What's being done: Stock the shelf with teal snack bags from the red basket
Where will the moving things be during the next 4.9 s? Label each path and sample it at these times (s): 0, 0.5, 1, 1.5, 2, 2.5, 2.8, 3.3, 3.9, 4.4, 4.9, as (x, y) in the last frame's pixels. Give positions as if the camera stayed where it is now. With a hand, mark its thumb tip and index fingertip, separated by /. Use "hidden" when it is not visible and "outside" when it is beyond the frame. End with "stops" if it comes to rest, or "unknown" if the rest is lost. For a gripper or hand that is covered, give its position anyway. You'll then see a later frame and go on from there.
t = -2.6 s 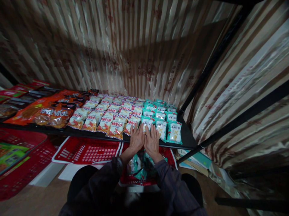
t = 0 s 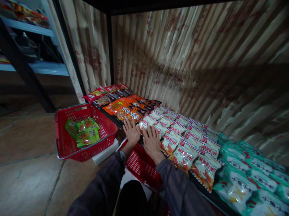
left hand: (137, 125)/(132, 118) (130, 121)/(125, 115) (127, 118)/(123, 114) (130, 118)/(126, 113) (139, 125)/(137, 116) (158, 137)/(156, 126) (159, 138)/(159, 129) (165, 141)/(166, 132) (173, 149)/(174, 140) (181, 159)/(185, 146) (183, 160)/(189, 149)
right hand: (144, 138)/(143, 129) (140, 137)/(139, 127) (133, 133)/(133, 126) (135, 133)/(136, 125) (142, 135)/(142, 125) (174, 162)/(182, 152) (171, 159)/(174, 148) (174, 160)/(177, 148) (180, 164)/(178, 148) (188, 166)/(190, 152) (193, 168)/(199, 156)

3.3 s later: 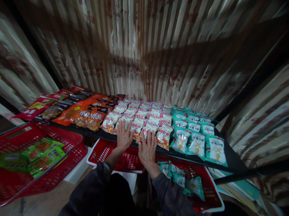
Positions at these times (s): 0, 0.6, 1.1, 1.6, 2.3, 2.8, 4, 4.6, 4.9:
left hand: (132, 130)/(131, 122) (139, 134)/(139, 126) (147, 139)/(147, 128) (148, 139)/(150, 129) (152, 139)/(152, 128) (157, 140)/(156, 128) (179, 144)/(178, 133) (179, 144)/(178, 133) (182, 144)/(180, 133)
right hand: (141, 142)/(142, 132) (147, 143)/(143, 132) (152, 142)/(151, 131) (157, 141)/(159, 131) (163, 142)/(162, 131) (187, 152)/(192, 140) (186, 143)/(184, 133) (190, 147)/(191, 137) (193, 148)/(197, 139)

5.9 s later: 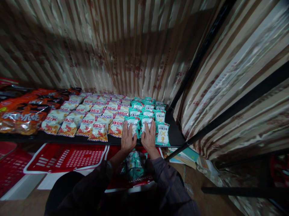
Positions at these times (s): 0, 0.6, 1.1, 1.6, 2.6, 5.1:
left hand: (135, 134)/(132, 124) (136, 133)/(133, 123) (136, 133)/(131, 123) (135, 133)/(130, 123) (135, 134)/(130, 124) (135, 101)/(135, 103)
right hand: (145, 132)/(145, 122) (142, 129)/(146, 122) (141, 128)/(150, 119) (141, 128)/(148, 120) (142, 130)/(150, 121) (152, 96)/(150, 100)

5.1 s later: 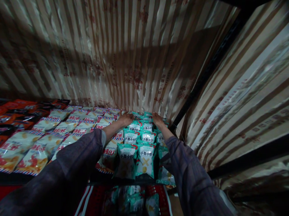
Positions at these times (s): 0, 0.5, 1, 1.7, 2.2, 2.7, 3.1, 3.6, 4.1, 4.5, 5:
left hand: (133, 117)/(133, 119) (136, 118)/(138, 119) (137, 118)/(138, 119) (132, 114)/(136, 112) (138, 114)/(138, 110) (135, 112)/(134, 110) (130, 111)/(133, 111) (131, 129)/(133, 123) (132, 179)/(133, 163) (131, 170)/(135, 157) (131, 169)/(129, 156)
right hand: (153, 112)/(150, 116) (157, 109)/(153, 112) (154, 109)/(151, 111) (153, 109)/(150, 113) (152, 109)/(149, 113) (151, 110)/(148, 116) (154, 109)/(151, 114) (152, 123)/(151, 119) (142, 168)/(144, 155) (145, 167)/(148, 152) (147, 165)/(147, 152)

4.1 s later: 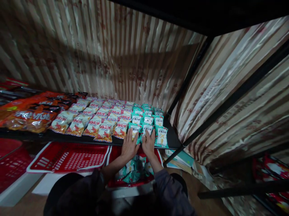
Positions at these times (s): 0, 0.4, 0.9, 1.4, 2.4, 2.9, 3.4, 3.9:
left hand: (137, 143)/(139, 132) (137, 138)/(140, 128) (137, 137)/(136, 128) (137, 139)/(138, 130) (136, 143)/(138, 133) (133, 147)/(137, 137) (132, 152)/(135, 141) (139, 138)/(135, 129)
right hand: (144, 136)/(145, 130) (146, 136)/(148, 128) (147, 136)/(147, 128) (147, 137)/(147, 130) (140, 145)/(138, 137) (138, 154)/(134, 147) (138, 158)/(134, 151) (147, 137)/(149, 130)

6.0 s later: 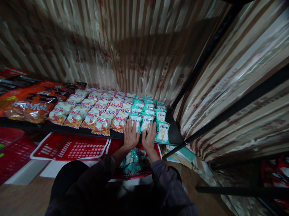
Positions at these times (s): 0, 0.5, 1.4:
teal snack bag: (163, 133) (163, 133) (162, 126)
left hand: (139, 131)/(136, 121) (143, 146)/(147, 137) (158, 141)/(160, 131)
right hand: (146, 131)/(152, 122) (148, 143)/(149, 133) (165, 130)/(168, 124)

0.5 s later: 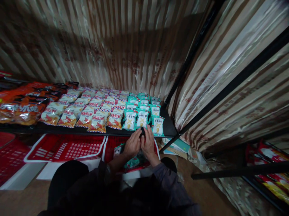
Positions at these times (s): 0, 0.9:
left hand: (139, 140)/(143, 131) (153, 135)/(155, 125)
right hand: (144, 137)/(144, 128) (160, 124)/(162, 119)

